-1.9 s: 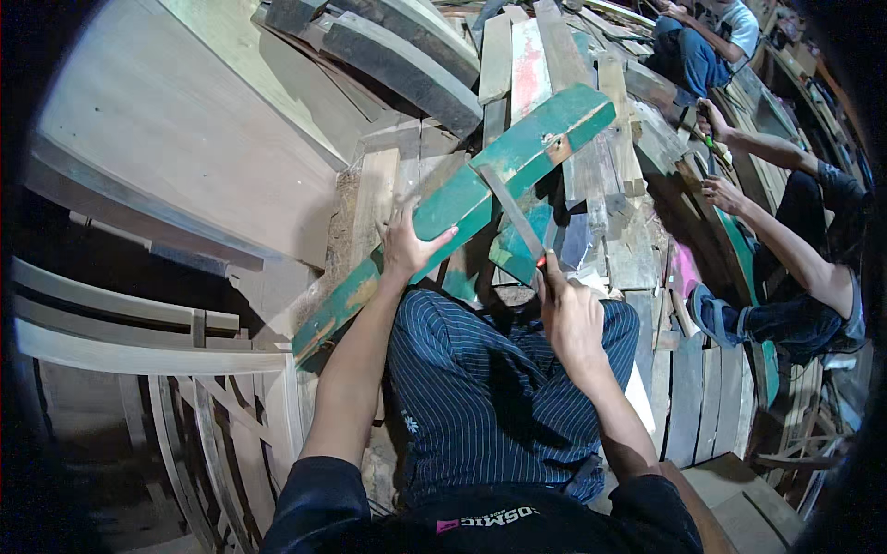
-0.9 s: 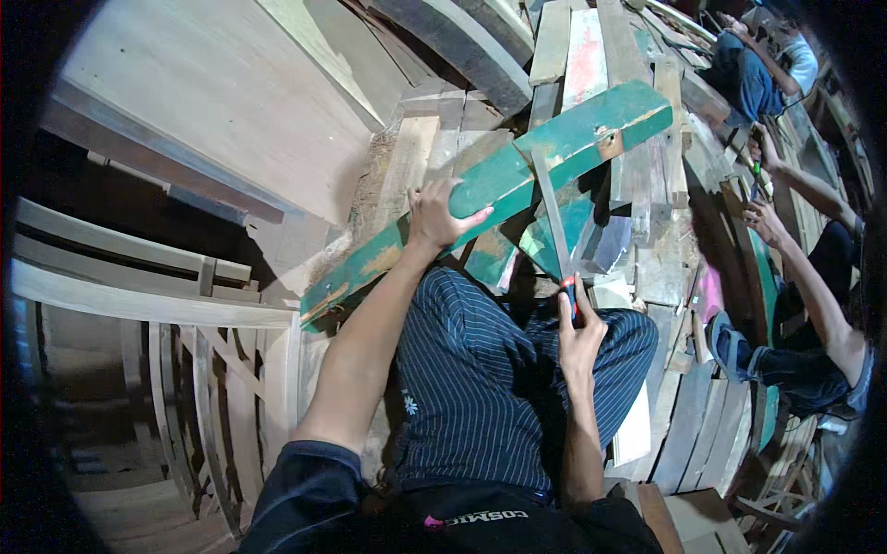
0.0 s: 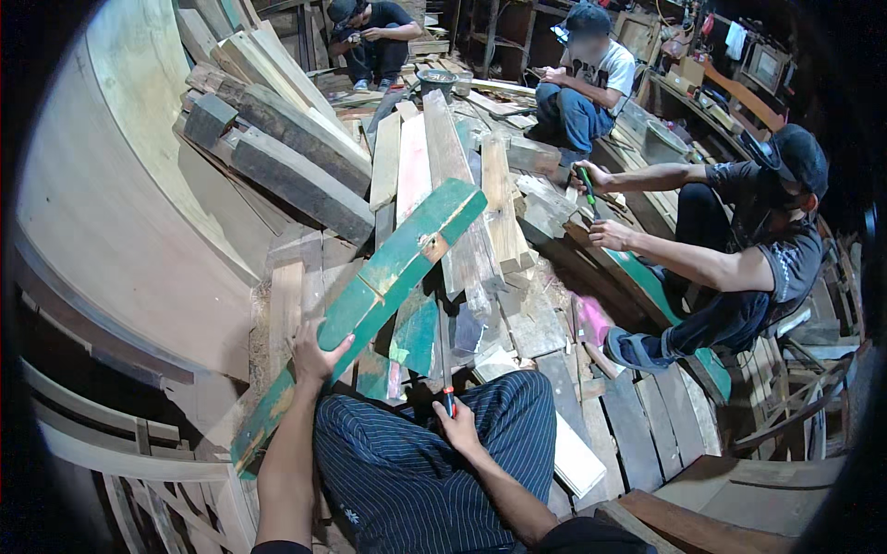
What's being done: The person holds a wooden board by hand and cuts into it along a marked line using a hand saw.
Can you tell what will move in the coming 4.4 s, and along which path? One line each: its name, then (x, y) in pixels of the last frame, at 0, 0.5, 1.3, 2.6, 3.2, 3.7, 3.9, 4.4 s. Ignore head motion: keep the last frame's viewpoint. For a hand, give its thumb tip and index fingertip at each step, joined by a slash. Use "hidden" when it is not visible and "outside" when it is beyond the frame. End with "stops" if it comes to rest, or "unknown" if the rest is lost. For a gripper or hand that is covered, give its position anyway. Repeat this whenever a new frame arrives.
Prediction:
hand saw with red and black handle: (446, 364) (445, 365) (449, 364) (450, 362) (453, 358) (465, 361) (459, 359) (475, 276)
right hand: (435, 402)/(445, 412) (433, 406)/(445, 413) (437, 406)/(449, 410) (436, 406)/(448, 408) (439, 404)/(450, 407) (451, 405)/(461, 411) (459, 403)/(469, 409) (477, 348)/(490, 315)

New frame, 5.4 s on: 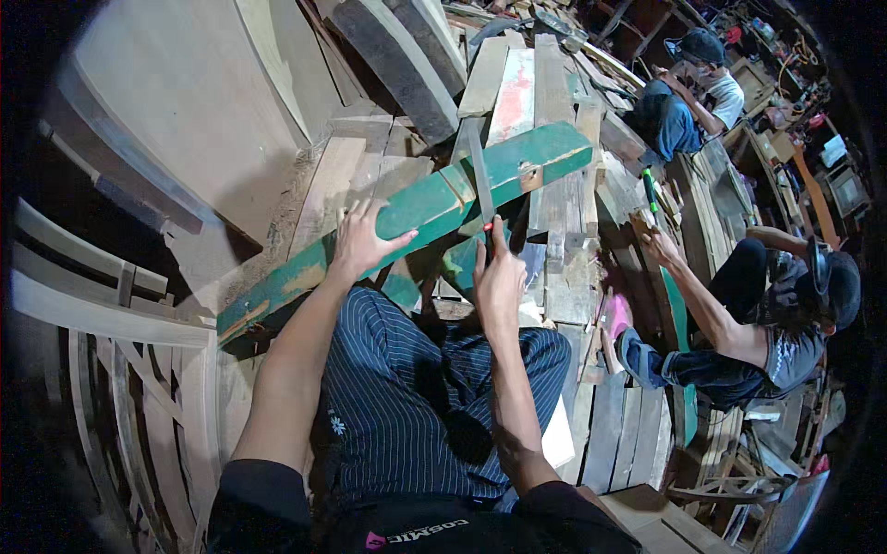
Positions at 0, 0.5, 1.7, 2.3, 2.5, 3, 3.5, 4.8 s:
green painted wooden board: (416, 212) (414, 205) (409, 199) (413, 189) (411, 193) (425, 198) (420, 219) (404, 238)
hand saw with red and black handle: (485, 197) (488, 244) (753, 248) (560, 334) (550, 354) (547, 355) (544, 357) (551, 117)
left hand: (414, 237)/(386, 207) (411, 228)/(387, 200) (404, 224)/(376, 185) (404, 223)/(400, 170) (408, 228)/(404, 181) (428, 234)/(419, 182) (420, 256)/(406, 209) (402, 301)/(388, 236)
right hand: (484, 247)/(500, 219) (486, 304)/(503, 278) (715, 342)/(699, 278) (537, 383)/(525, 369) (518, 400)/(510, 392) (519, 404)/(514, 393) (518, 405)/(513, 397) (557, 152)/(558, 157)

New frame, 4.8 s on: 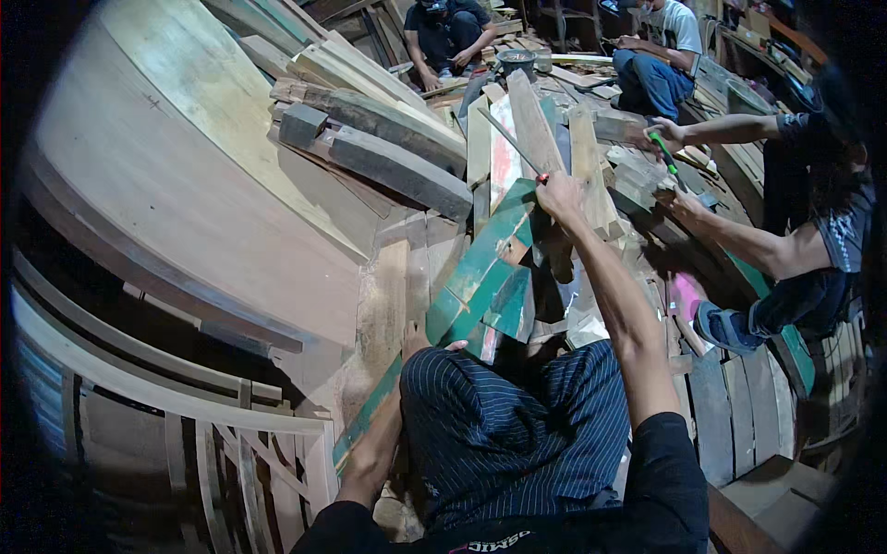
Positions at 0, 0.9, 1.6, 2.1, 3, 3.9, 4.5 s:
green painted wooden board: (450, 307) (476, 320) (468, 329) (472, 328) stops
hand saw with red and black handle: (523, 155) (628, 167) (638, 170) (645, 165) (649, 172) (566, 342) (555, 340)
left hand: (468, 358)/(443, 311) (474, 351)/(443, 309) (376, 307)/(372, 287) (485, 360)/(475, 278) (483, 358)/(471, 278) (485, 354)/(470, 280) (486, 361)/(475, 285)
right hand: (542, 181)/(549, 184) (623, 203)/(631, 202) (628, 207)/(633, 205) (634, 206)/(638, 210) (633, 202)/(635, 211) (586, 403)/(574, 369) (586, 410)/(572, 366)

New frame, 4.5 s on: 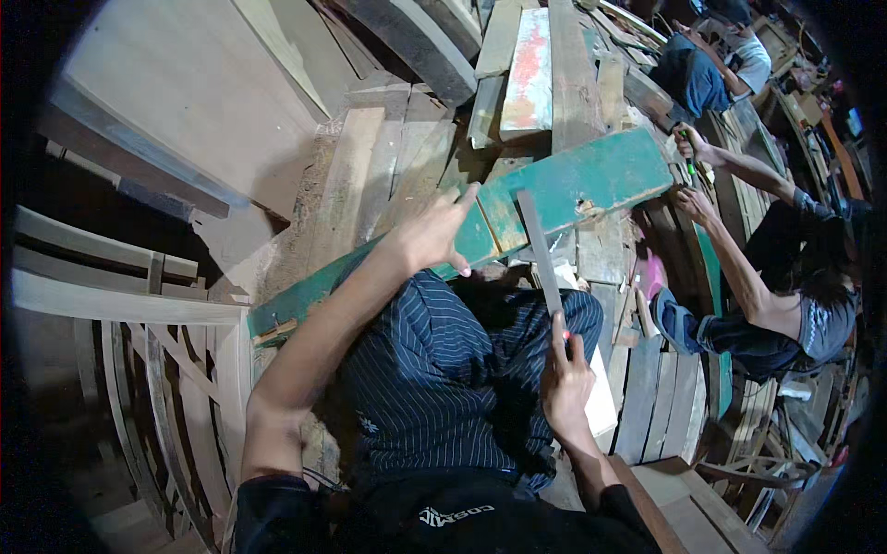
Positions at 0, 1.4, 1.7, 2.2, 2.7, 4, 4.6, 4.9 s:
hand saw with red and black handle: (547, 277) (524, 229) (529, 254) (533, 262) (536, 266) (524, 227) (525, 246) (525, 226)
right hand: (557, 362)/(562, 313) (540, 304)/(543, 252) (544, 334)/(547, 280) (546, 340)/(548, 288) (551, 343)/(552, 290) (535, 305)/(540, 249) (538, 322)/(541, 267) (537, 299)/(539, 247)

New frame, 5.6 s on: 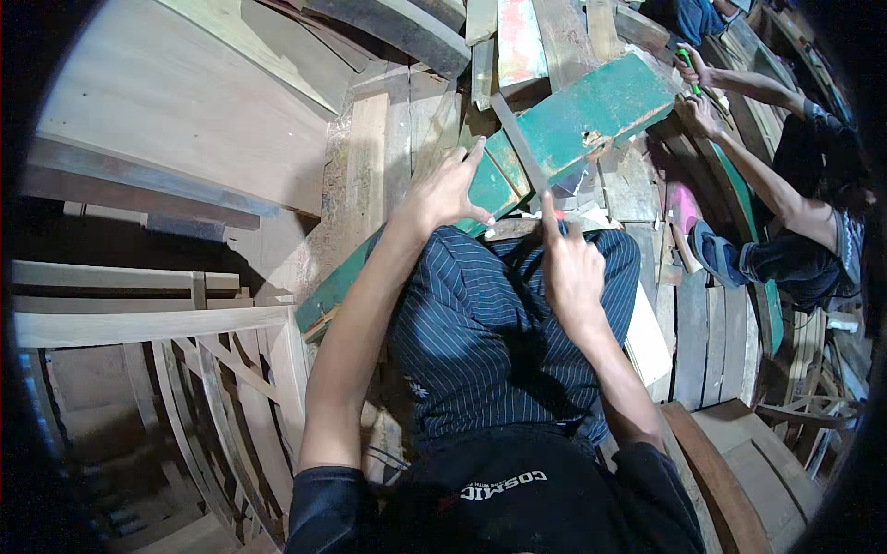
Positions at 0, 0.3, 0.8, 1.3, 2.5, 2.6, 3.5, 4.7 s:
hand saw with red and black handle: (535, 175) (551, 199) (553, 209) (560, 214) (545, 159) (552, 184) (539, 176) (541, 183)
right hand: (561, 246)/(554, 191) (576, 274)/(567, 216) (582, 285)/(571, 227) (589, 293)/(578, 234) (574, 232)/(564, 173) (581, 260)/(570, 201) (565, 247)/(556, 192) (568, 256)/(561, 200)

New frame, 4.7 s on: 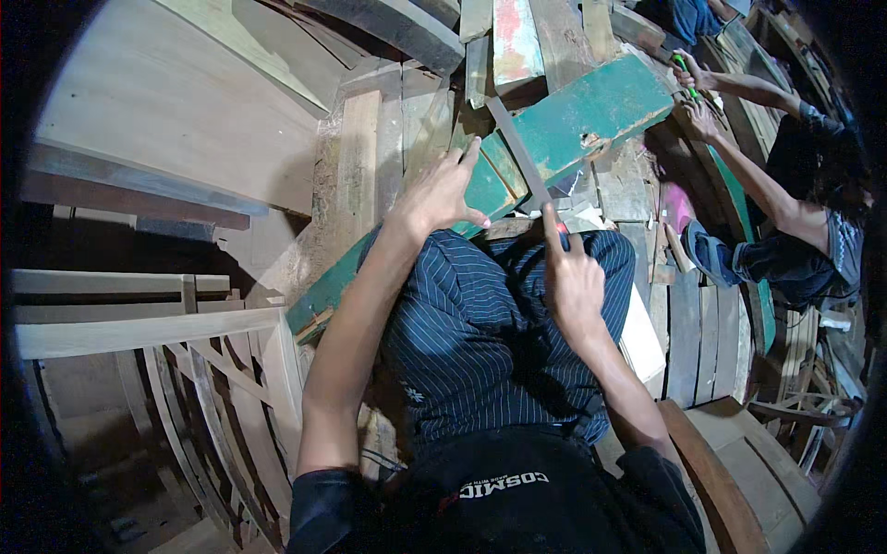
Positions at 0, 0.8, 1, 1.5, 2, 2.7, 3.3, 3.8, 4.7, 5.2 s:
hand saw with red and black handle: (536, 184) (547, 198) (540, 173) (541, 181) (540, 192) (550, 219) (535, 184) (538, 181) (559, 200) (567, 195)
right hand: (563, 258)/(556, 202) (569, 274)/(564, 216) (565, 249)/(557, 189) (566, 260)/(558, 201) (563, 266)/(557, 211) (572, 294)/(566, 243) (553, 254)/(550, 200) (558, 252)/(554, 198) (584, 269)/(577, 217) (583, 266)/(580, 218)

